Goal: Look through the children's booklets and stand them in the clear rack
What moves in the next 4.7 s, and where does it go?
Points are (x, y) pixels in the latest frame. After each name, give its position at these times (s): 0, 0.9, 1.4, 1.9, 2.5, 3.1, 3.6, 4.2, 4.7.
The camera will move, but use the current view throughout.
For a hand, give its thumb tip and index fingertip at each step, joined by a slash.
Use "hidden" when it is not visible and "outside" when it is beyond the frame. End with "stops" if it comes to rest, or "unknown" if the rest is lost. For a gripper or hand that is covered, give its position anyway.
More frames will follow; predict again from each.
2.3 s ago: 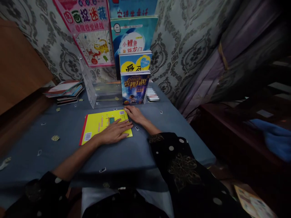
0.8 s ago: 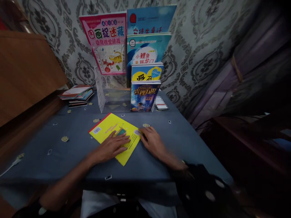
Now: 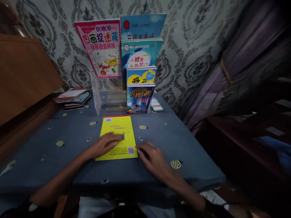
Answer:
left hand: (116, 142)/(122, 139) (110, 121)/(112, 118) (120, 121)/(122, 118) (126, 121)/(131, 117) (126, 121)/(131, 117) (128, 121)/(132, 119) (129, 122)/(132, 117) (127, 120)/(130, 114) (129, 122)/(131, 118)
right hand: (137, 150)/(132, 149) (127, 129)/(125, 125) (127, 129)/(125, 126) (128, 128)/(125, 126) (131, 128)/(128, 129) (132, 128)/(128, 125) (132, 128)/(127, 125) (130, 120)/(126, 116) (134, 119)/(129, 114)

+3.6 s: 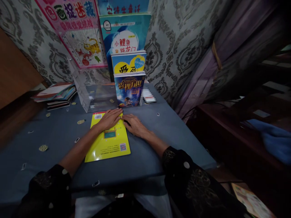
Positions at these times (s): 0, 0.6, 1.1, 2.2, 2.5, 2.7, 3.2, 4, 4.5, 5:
left hand: (120, 117)/(123, 111) (118, 115)/(121, 108) (120, 117)/(122, 112) (122, 126)/(125, 119) (122, 127)/(126, 120) (123, 129)/(127, 121) (123, 133)/(127, 124) (124, 142)/(127, 132) (124, 153)/(129, 141) (123, 169)/(128, 143)
right hand: (124, 123)/(119, 121) (122, 114)/(117, 111) (126, 113)/(120, 108) (126, 118)/(119, 114) (127, 120)/(119, 116) (127, 121)/(119, 117) (126, 125)/(118, 121) (128, 133)/(119, 127) (130, 142)/(119, 134) (128, 145)/(119, 138)

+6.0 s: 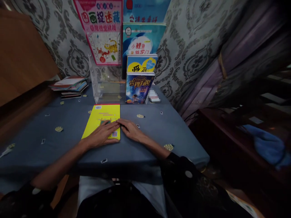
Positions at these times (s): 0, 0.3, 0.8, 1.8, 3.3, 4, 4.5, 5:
yellow math workbook: (103, 122) (103, 122) (103, 122) (102, 123) (104, 124) (100, 110) (101, 126) (101, 125)
left hand: (119, 141)/(122, 126) (119, 141)/(122, 131) (118, 144)/(121, 139) (88, 144)/(90, 136) (85, 127)/(89, 119) (83, 98)/(84, 101) (90, 114)/(91, 111) (92, 114)/(94, 112)
right hand: (122, 128)/(114, 122) (123, 130)/(114, 125) (125, 142)/(116, 134) (123, 144)/(115, 137) (120, 133)/(116, 126) (118, 96)/(123, 101) (114, 112)/(117, 114) (118, 113)/(116, 113)

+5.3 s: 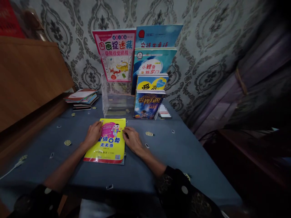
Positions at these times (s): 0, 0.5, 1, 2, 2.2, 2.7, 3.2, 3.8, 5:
left hand: (101, 127)/(104, 124) (102, 125)/(105, 122) (102, 124)/(105, 121) (107, 122)/(107, 120) (109, 122)/(108, 121) (113, 122)/(112, 120) (120, 122)/(122, 120) (123, 123)/(126, 120) (121, 124)/(126, 122)

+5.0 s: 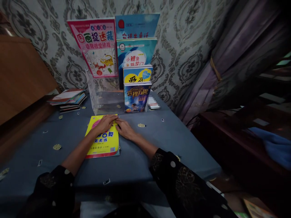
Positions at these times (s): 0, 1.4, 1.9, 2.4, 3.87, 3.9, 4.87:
left hand: (114, 120)/(119, 117) (114, 139)/(120, 135) (111, 155)/(120, 146) (112, 166)/(119, 153) (85, 166)/(90, 156) (85, 167)/(90, 156) (85, 161)/(89, 157)
right hand: (116, 126)/(112, 123) (120, 147)/(112, 143) (122, 160)/(112, 156) (123, 162)/(112, 156) (109, 163)/(100, 157) (104, 165)/(95, 158) (91, 147)/(91, 135)

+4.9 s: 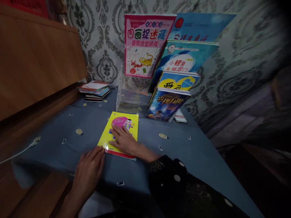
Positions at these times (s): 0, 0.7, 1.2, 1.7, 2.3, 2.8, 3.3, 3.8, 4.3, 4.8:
yellow math workbook: (120, 134) (119, 133) (124, 132) (129, 114) (123, 116) (123, 116) (125, 117) (120, 120) (125, 126) (130, 148)
left hand: (103, 155)/(106, 151) (114, 118)/(112, 117) (118, 116)/(124, 120) (114, 98)/(119, 104) (110, 100)/(113, 104) (110, 103)/(112, 110) (114, 104)/(113, 113) (109, 120)/(108, 119) (107, 126)/(111, 125) (108, 139)/(112, 137)
right hand: (109, 142)/(110, 130) (117, 149)/(119, 134) (126, 136)/(133, 124) (135, 139)/(128, 134) (131, 146)/(128, 143) unknown

